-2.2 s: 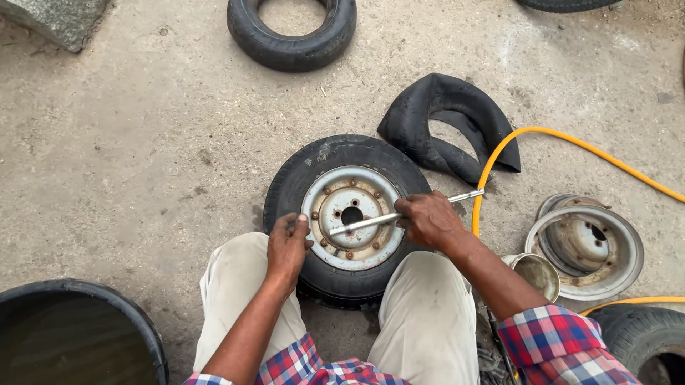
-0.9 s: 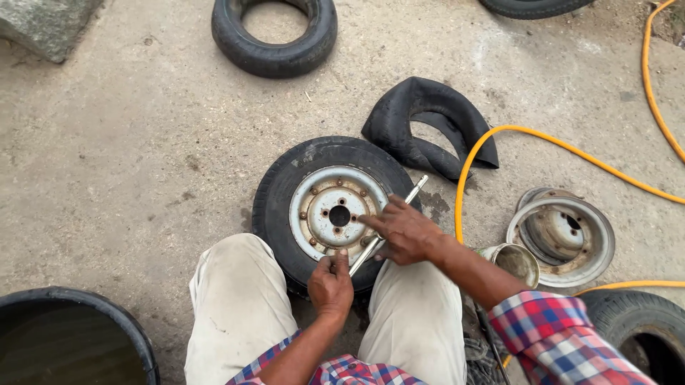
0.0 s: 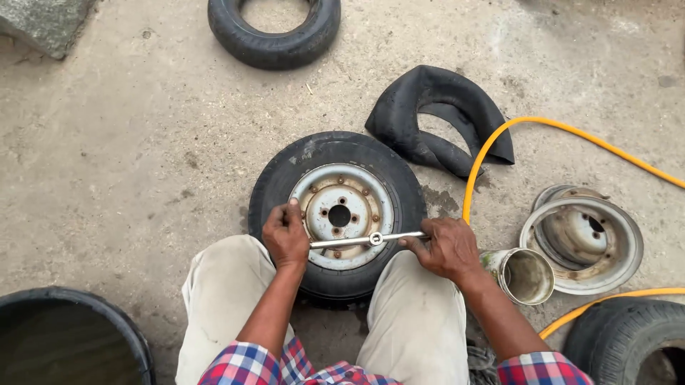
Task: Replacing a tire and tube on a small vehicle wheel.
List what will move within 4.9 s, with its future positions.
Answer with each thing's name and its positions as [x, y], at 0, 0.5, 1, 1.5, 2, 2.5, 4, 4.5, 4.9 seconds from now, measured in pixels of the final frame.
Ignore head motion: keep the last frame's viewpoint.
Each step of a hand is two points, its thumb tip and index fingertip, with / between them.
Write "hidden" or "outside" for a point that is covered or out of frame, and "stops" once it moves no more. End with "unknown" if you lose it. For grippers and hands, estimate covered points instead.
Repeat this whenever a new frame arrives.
metal T-handle socket wrench: [376, 238] [378, 226] [385, 225] [368, 213] [349, 214] [349, 218] [347, 220] stops
left hand: [295, 200]/[298, 212] [313, 169]/[310, 176] [341, 216]/[336, 234] [325, 229]/[322, 235] [320, 249]/[318, 260] [323, 252]/[325, 265] [341, 272]/[325, 246] [292, 231]/[309, 223] [265, 179]/[269, 203]
right hand: [399, 241]/[430, 243] [403, 236]/[431, 246] [385, 232]/[377, 217] [367, 222]/[361, 213] [353, 223]/[348, 220] [358, 222]/[347, 221] [354, 216]/[356, 179] [373, 216]/[396, 201] [357, 225]/[386, 215]

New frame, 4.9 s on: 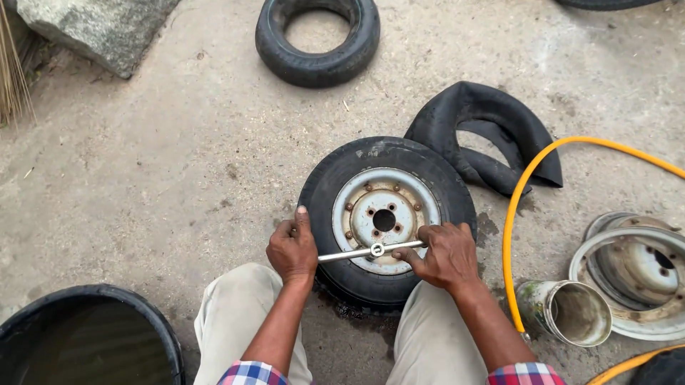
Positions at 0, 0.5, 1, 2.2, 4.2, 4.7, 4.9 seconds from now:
metal T-handle socket wrench: [377, 250] [371, 239] [374, 239] [342, 260] hidden [308, 228] [308, 228]
left hand: [302, 209]/[304, 232] [318, 176]/[315, 187] [336, 177]/[325, 184] outside/[124, 382] unknown
right hand: [391, 257]/[421, 248] [399, 261]/[415, 269] [399, 264]/[416, 278] [316, 264]/[320, 266] unknown

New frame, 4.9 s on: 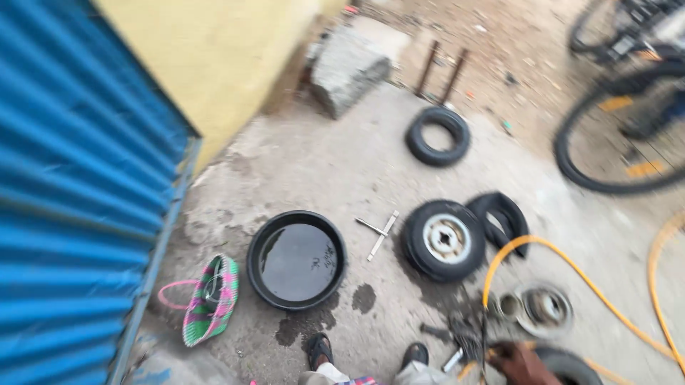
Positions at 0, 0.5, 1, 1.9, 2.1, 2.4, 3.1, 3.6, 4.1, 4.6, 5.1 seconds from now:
red dial tire pressure gauge: [217, 253] [444, 206] [527, 230] [470, 210] [470, 209] [470, 210] [473, 208] [473, 207] [474, 208] [554, 195] [502, 351]
right hand: [489, 358]/[491, 349] [473, 261]/[484, 232] [514, 232]/[517, 231] [460, 210]/[462, 209] [463, 207]/[462, 208] [461, 209]/[462, 209] [464, 207]/[463, 209] [464, 205]/[464, 206] [464, 207]/[464, 209] [537, 195]/[541, 196] [500, 358]/[498, 355]

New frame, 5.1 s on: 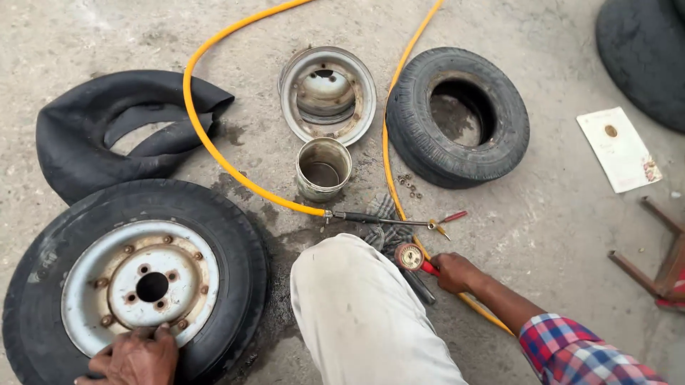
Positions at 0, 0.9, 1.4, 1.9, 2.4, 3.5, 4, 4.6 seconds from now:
yellow air hose with metal inflator nozzle: [323, 213] [355, 136] [149, 126] [131, 152] [166, 160] [154, 153] [137, 157] [181, 165]
left hand: [163, 334]/[151, 338] [178, 343]/[144, 350] [185, 339]/[153, 347] [180, 334]/[159, 338] [175, 336]/[171, 341] [169, 330]/[166, 336] [169, 330]/[167, 336] [179, 336]/[173, 339]
right hand: [440, 276]/[431, 272] [375, 161]/[368, 156] [125, 161]/[140, 163] [114, 179]/[127, 186] [150, 189]/[172, 180] [146, 183]/[171, 177] [138, 184]/[168, 174] [233, 194]/[239, 182]

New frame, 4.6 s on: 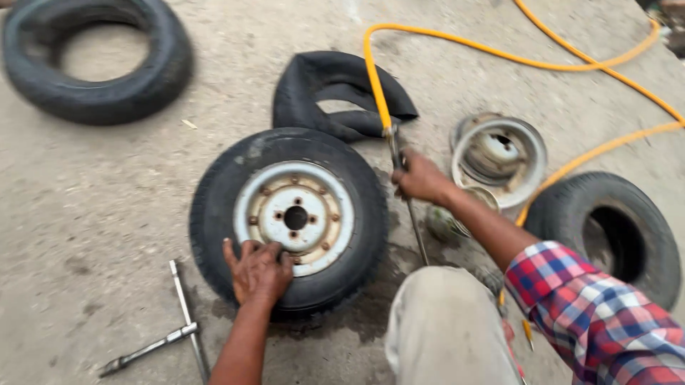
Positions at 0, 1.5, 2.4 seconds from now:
small wheel with black tire and silver rim: [292, 219] [287, 218] [66, 173]
metal T-handle socket wrench: [189, 329] [181, 336] [161, 294]
yellow air hose with metal inflator nozzle: [389, 128] [411, 267] [411, 267]
left hand: [291, 257]/[283, 256] [201, 327]/[185, 321] [171, 281]/[163, 279]
right hand: [392, 172]/[399, 165] [365, 222]/[360, 232] [216, 267]/[230, 241]

